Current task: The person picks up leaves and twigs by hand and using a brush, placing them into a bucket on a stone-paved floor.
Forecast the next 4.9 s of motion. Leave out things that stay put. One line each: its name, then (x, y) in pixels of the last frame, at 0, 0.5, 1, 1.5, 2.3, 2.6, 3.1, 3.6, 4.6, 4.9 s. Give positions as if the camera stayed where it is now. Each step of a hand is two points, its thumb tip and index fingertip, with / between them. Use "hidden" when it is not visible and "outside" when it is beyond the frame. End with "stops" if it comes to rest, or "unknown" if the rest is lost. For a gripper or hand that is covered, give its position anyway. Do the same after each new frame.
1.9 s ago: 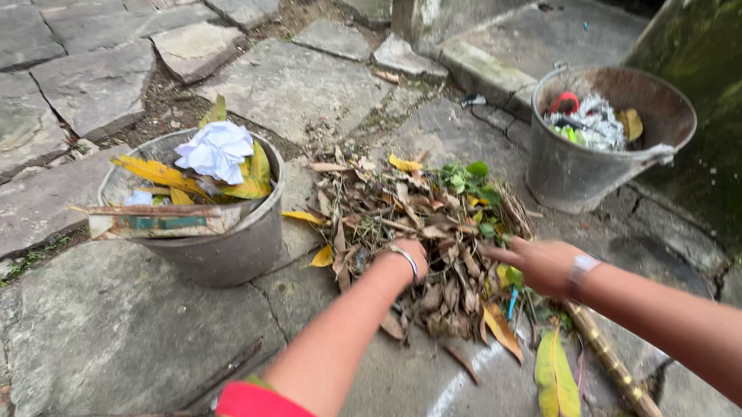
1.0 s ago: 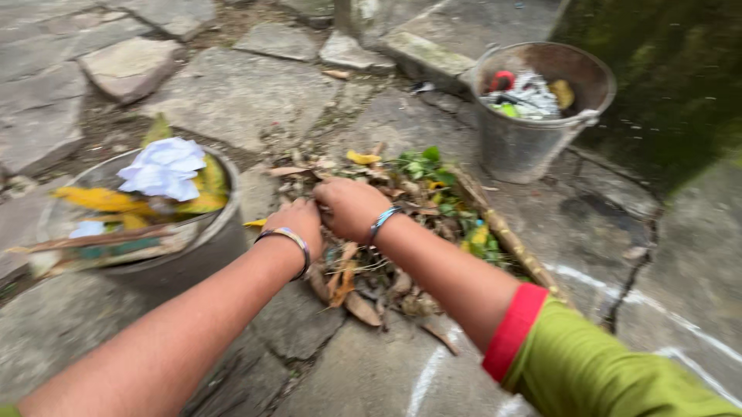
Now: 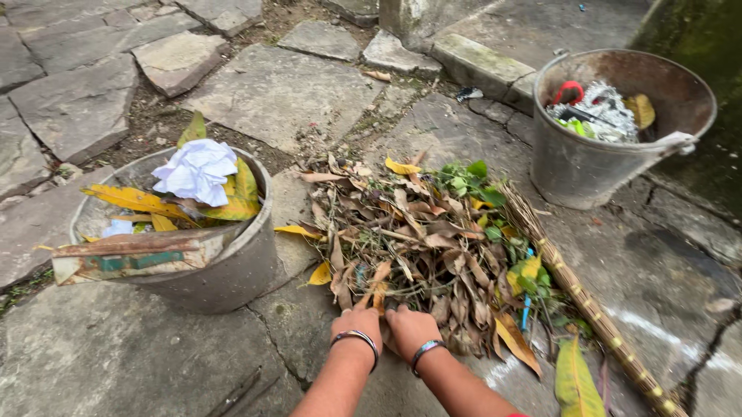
short pale stick: hidden hidden hidden hidden (397, 229) (430, 205) (391, 250) (319, 307) (184, 414) (184, 414)
left hand: (370, 328)/(372, 321) (376, 326)/(377, 318) (376, 283)/(375, 265) (384, 274)/(384, 256) (383, 276)/(386, 267) (382, 269)/(388, 263) (375, 270)/(367, 260) outside (403, 313)/(403, 308) (399, 304)/(401, 302)
right hand: (396, 329)/(394, 325) (400, 325)/(402, 322) (421, 234)/(421, 238) (410, 252)/(404, 242) (415, 241)/(416, 238) (465, 195)/(460, 188) (413, 232)/(405, 231) (187, 393)/(197, 364) (440, 302)/(451, 301) (433, 288)/(449, 289)

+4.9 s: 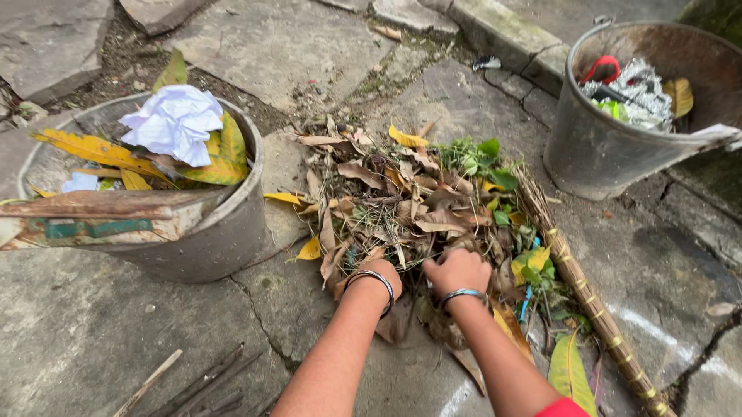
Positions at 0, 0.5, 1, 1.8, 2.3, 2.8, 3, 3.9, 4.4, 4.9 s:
long tan stick: hidden (494, 195) (561, 206) (261, 318) (134, 313) stops
thin dark twig: hidden hidden hidden hidden hidden (436, 242) (461, 212) (559, 170) (594, 177) (569, 205)
left hand: (391, 280)/(393, 277) (395, 255)/(399, 255) (446, 204)/(442, 199) (253, 326)/(249, 309) (283, 314)/(284, 307) (384, 279)/(385, 275) (384, 280)/(387, 277) (389, 269)/(392, 264) (390, 256)/(393, 252) (382, 220)/(380, 220)
right hand: (429, 266)/(446, 268) (542, 173)/(547, 163) (702, 125)/(699, 128) (325, 279)/(328, 281) (354, 282)/(350, 277) (426, 261)/(426, 252) (459, 227)/(456, 221) (593, 167)/(567, 154) (715, 163)/(687, 149) (665, 198)/(635, 188)

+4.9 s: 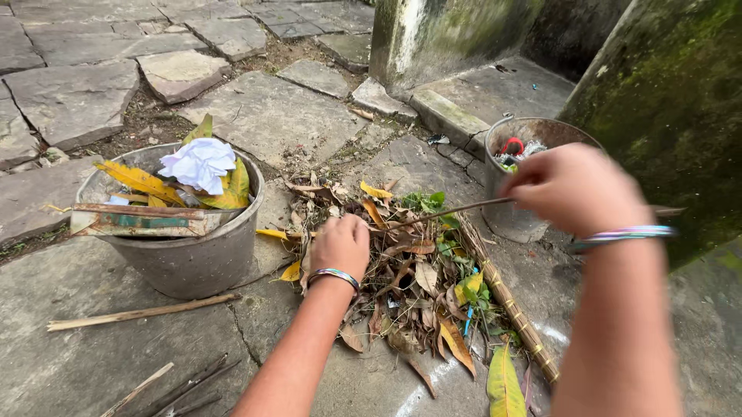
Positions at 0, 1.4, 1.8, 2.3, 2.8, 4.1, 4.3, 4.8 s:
metal bucket with handle: (527, 168) (527, 168) (527, 168) (527, 168) (527, 168) (527, 168) (527, 168) (563, 183)
rusty metal dustpan: (148, 221) (146, 217) (131, 191) (248, 132) (364, 243) (378, 248) stops
left hand: (362, 226)/(361, 229) (136, 204)/(74, 236) (122, 190)/(0, 197) (259, 144)/(190, 120) (351, 232)/(319, 225) (459, 218)/(453, 217) (503, 197)/(494, 203) (531, 195)/(507, 196)
right hand: (521, 199)/(509, 196) (208, 234)/(192, 204) (189, 239)/(183, 210) (280, 222)/(280, 206) (478, 279)/(480, 260) (542, 186)/(528, 201) (561, 180)/(549, 187) (564, 225)/(558, 217)

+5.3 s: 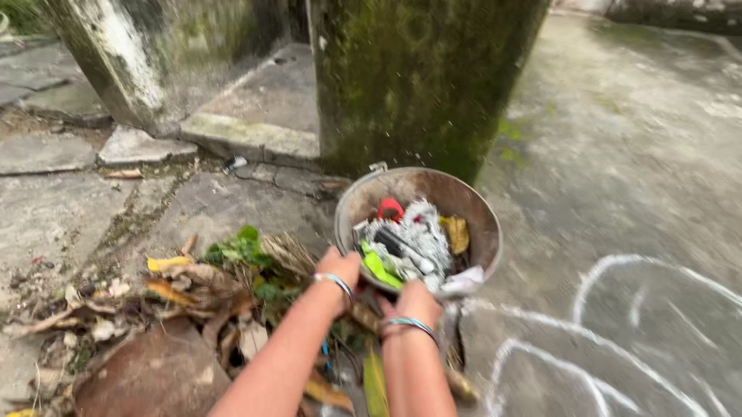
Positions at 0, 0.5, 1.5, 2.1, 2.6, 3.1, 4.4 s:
metal bucket with handle: (417, 241) (420, 267) stops
straw hand broom: (369, 317) (369, 317) (369, 317) (368, 320) (343, 325) (353, 366) (367, 399)
rusty metal dustpan: (151, 373) (151, 373) (151, 373) (151, 373) (155, 410) outside outside
bunch of dry and green leaves: (238, 301) (238, 301) (238, 301) (238, 301) (238, 301) (238, 301) (167, 376)
left hand: (352, 251)/(346, 249) (308, 277)/(315, 283) (258, 364)/(260, 333) outside outside outside (163, 401)/(110, 400)
right hand: (407, 275)/(412, 269) (317, 279)/(312, 279) (268, 324)/(277, 320) (367, 315)/(369, 306) (325, 313)/(340, 295) (305, 354)/(305, 330) (298, 396)/(302, 372)

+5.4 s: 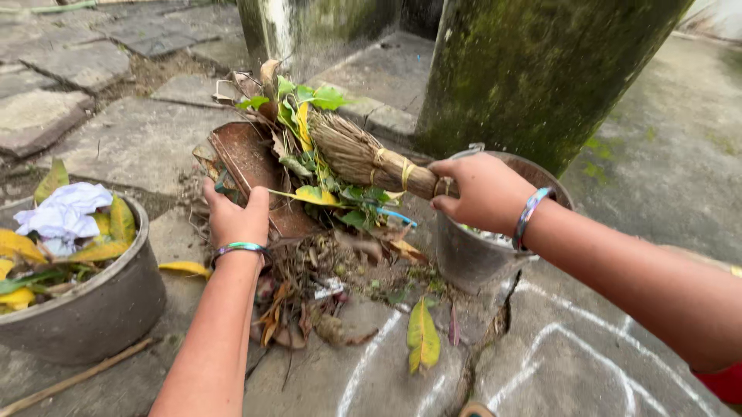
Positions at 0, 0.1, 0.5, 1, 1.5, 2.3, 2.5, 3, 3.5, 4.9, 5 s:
straw hand broom: (493, 197) (504, 211) (561, 197) (634, 149) outside outside outside outside (615, 187) (483, 227) (483, 227)
rusty metal dustpan: (253, 180) (257, 181) (291, 156) (341, 103) (470, 110) (517, 100) (529, 123) (465, 97) (364, 94) (510, 186) (512, 178)
bunch of dry and green leaves: (313, 156) (317, 163) (353, 136) (423, 87) (551, 145) (559, 154) stops
left hand: (262, 192)/(203, 180) (267, 193)/(207, 180) (296, 175)/(235, 155) (351, 121)/(287, 97) (479, 132)/(436, 98) (506, 101)/(486, 79) (522, 142)/(505, 113) (449, 79)/(423, 64) (341, 84)/(312, 57) (501, 193)/(507, 161) (502, 190)/(508, 162)
right hand: (437, 209)/(431, 178) (445, 212)/(439, 181) (472, 199)/(467, 170) (552, 159)/(545, 127) (679, 182)/(661, 154) (673, 168)/(644, 159) (623, 189)/(606, 190) (719, 125)/(664, 113) (495, 222)/(475, 208) (541, 187)/(532, 168) (546, 187)/(532, 167)

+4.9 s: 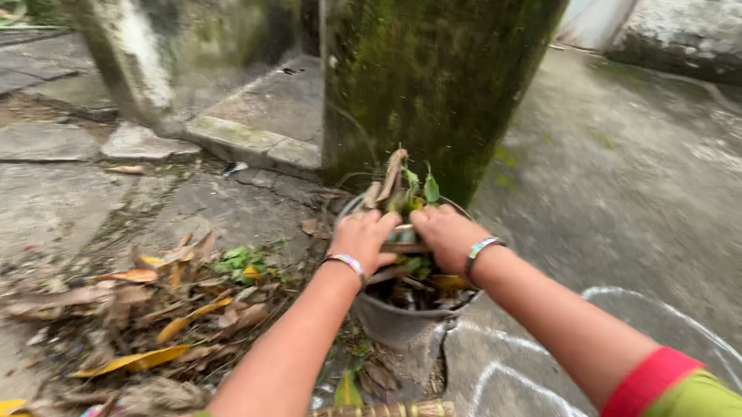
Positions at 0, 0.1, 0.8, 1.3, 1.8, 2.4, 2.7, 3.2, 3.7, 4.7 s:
rusty metal dustpan: (402, 241) (406, 229) (417, 186) (367, 236) (409, 213) (390, 234) (400, 223) (404, 227) (413, 240) (403, 224)
left hand: (394, 253)/(393, 217) (396, 246)/(396, 214) (387, 191)/(398, 158) (356, 256)/(350, 228) (370, 183)/(387, 163) (365, 236)/(379, 213) (374, 206)/(389, 177) (379, 220)/(397, 190) (380, 243)/(398, 205) (374, 215)/(388, 183)
right hand: (433, 239)/(421, 220) (440, 235)/(423, 215) (442, 186)/(442, 166) (385, 227)/(375, 221) (433, 186)/(416, 173) (410, 235)/(396, 221) (426, 208)/(411, 190) (424, 220)/(415, 200) (441, 231)/(431, 218) (437, 210)/(423, 198)

